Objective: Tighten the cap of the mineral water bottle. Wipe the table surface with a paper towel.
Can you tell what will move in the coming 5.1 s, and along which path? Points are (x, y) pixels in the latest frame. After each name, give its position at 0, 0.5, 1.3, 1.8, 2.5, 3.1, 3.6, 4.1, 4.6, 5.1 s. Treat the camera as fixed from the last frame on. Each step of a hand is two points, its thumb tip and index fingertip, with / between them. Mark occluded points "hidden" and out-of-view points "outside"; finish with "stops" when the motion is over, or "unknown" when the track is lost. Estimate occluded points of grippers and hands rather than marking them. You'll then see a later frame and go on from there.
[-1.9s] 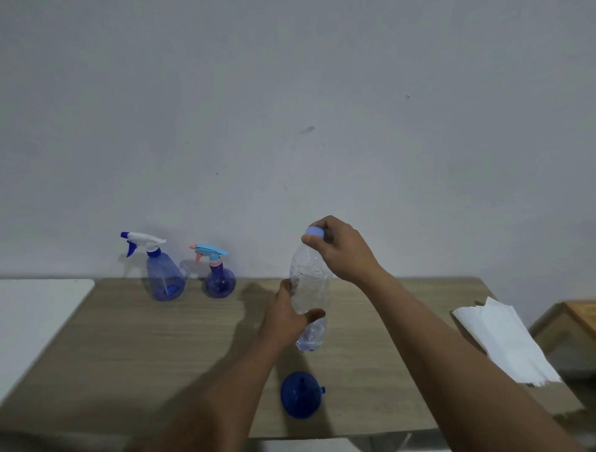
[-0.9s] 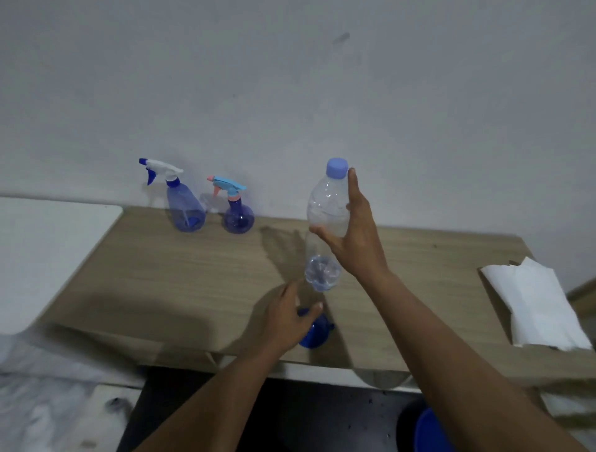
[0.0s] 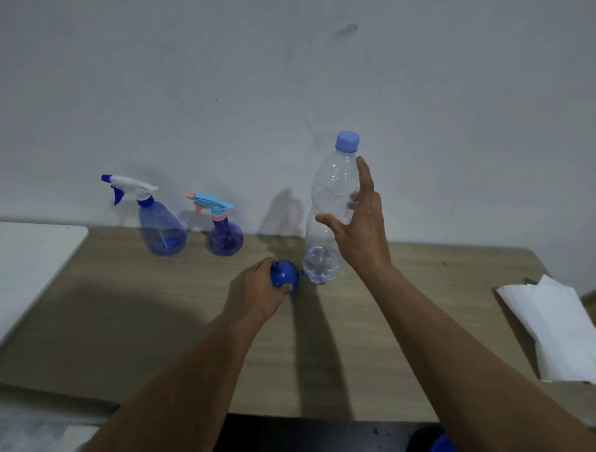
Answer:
clear plastic water bottle with blue cap: (332, 208) (329, 190) stops
blue plastic funnel: (284, 276) (276, 247) stops
white paper towel sheet: hidden hidden hidden hidden (579, 326) (595, 327) outside outside outside outside
left hand: (289, 287)/(277, 263) (281, 255)/(269, 238) (276, 255)/(269, 242) (402, 269)/(406, 244) (523, 326)/(539, 308) (595, 286)/outside outside outside outside outside
right hand: (322, 213)/(363, 160) (318, 195)/(356, 154) (327, 207)/(361, 167) (458, 295)/(479, 287) (540, 342)/(558, 338) outside outside outside outside outside

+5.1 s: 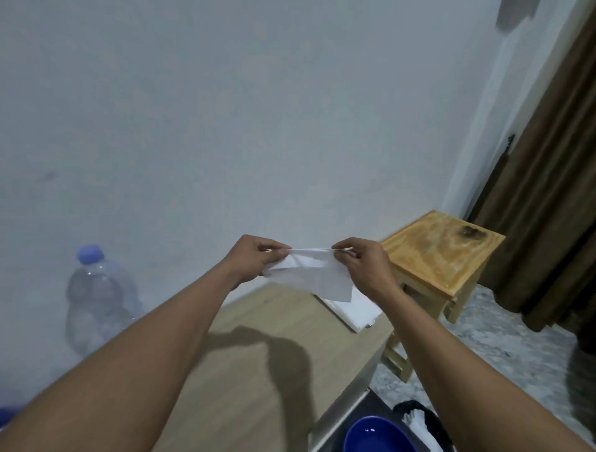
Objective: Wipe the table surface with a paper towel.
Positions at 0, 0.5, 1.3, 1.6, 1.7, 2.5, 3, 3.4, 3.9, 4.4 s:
white paper towel sheet: (312, 271) (65, 441) outside outside outside outside (143, 433) (204, 408) outside outside
left hand: (289, 252)/(291, 251) outside/(13, 451) outside outside outside outside (129, 434)/(120, 413) (195, 408)/(184, 384) outside outside
right hand: (337, 253)/(330, 251) (133, 401)/(119, 400) outside outside outside outside/(58, 447) (150, 419)/(160, 382) (220, 395)/(216, 372) outside/(162, 447) outside

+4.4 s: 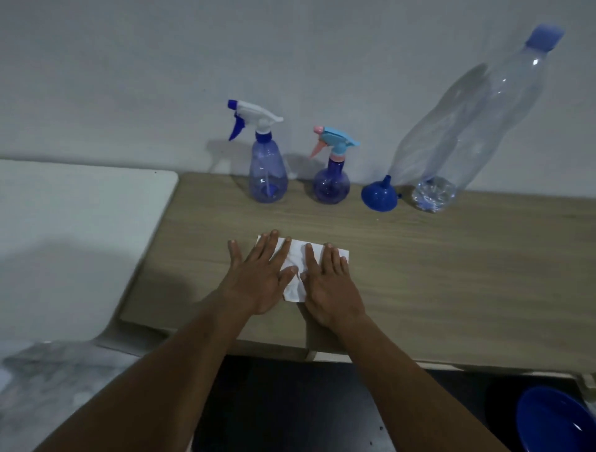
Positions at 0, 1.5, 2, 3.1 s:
white paper towel sheet: (300, 269) (512, 329) (537, 357) outside
left hand: (293, 265)/(286, 235) (502, 328)/(486, 294) (523, 352)/(516, 342) outside
right hand: (305, 270)/(313, 242) (543, 347)/(516, 306) (585, 371)/(551, 345) outside

